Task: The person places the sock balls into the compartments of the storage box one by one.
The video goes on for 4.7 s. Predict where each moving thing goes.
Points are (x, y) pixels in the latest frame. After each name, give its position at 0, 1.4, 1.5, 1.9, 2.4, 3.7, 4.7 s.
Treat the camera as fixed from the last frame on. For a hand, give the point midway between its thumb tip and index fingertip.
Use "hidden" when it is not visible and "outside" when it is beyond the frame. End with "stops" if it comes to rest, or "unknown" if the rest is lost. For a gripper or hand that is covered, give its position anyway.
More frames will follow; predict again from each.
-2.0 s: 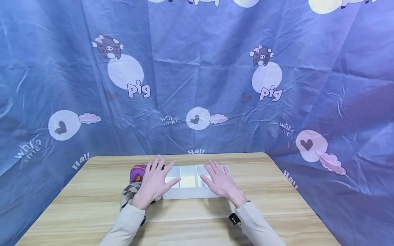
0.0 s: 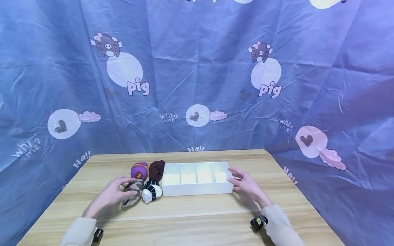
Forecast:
gray and brown argyle sock ball: (132, 193) (131, 193) (131, 193) (131, 188) (133, 182) (155, 170) (170, 168)
left hand: (138, 187) (139, 188) (138, 187) (135, 182) (137, 175) (158, 163) (175, 161)

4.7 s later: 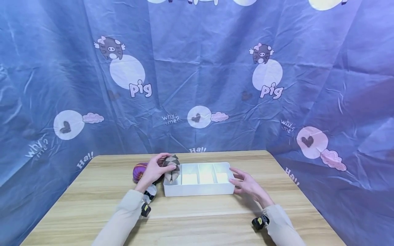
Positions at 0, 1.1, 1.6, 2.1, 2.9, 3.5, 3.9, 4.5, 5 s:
gray and brown argyle sock ball: (172, 168) (173, 174) stops
left hand: (176, 162) (181, 168) (181, 172) (178, 169) (162, 174) (156, 187) (159, 187) (159, 190) (159, 192)

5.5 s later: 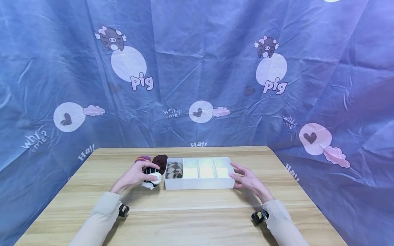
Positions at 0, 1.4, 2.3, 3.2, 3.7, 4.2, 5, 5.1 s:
black and white sock ball: (151, 177) (173, 165) (187, 165) (191, 171) stops
left hand: (161, 176) (180, 162) (196, 161) (199, 167) (198, 166) (189, 163) (166, 162) (164, 162)

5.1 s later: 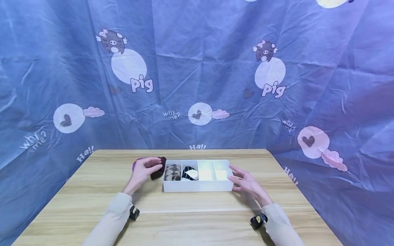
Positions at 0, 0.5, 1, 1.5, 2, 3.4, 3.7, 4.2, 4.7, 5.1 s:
purple sock ball with orange stripes: (139, 166) (139, 166) (139, 166) (139, 166) (139, 166) (140, 168) (139, 168) (140, 168) (137, 162) (140, 158)
left hand: (163, 164) (152, 161) (144, 158) (141, 159) (147, 160) (146, 165) (146, 166) (146, 165) (142, 158) (145, 153)

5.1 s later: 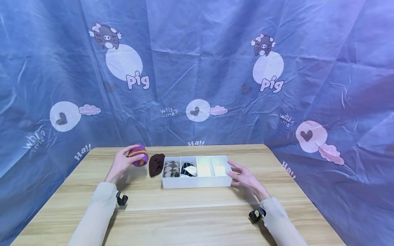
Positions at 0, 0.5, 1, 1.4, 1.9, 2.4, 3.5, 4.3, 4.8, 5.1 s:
purple sock ball with orange stripes: (138, 156) (146, 154) (159, 154) (169, 156) (181, 157) (194, 159) (205, 164) (205, 167) stops
left hand: (143, 151) (151, 150) (165, 150) (175, 152) (188, 154) (201, 155) (212, 160) (208, 162) (207, 167) (206, 168)

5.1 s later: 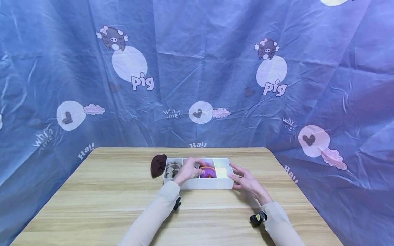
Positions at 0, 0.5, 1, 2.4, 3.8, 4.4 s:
left hand: (209, 170) (208, 168) (198, 164) (163, 159) (165, 160) (164, 153)

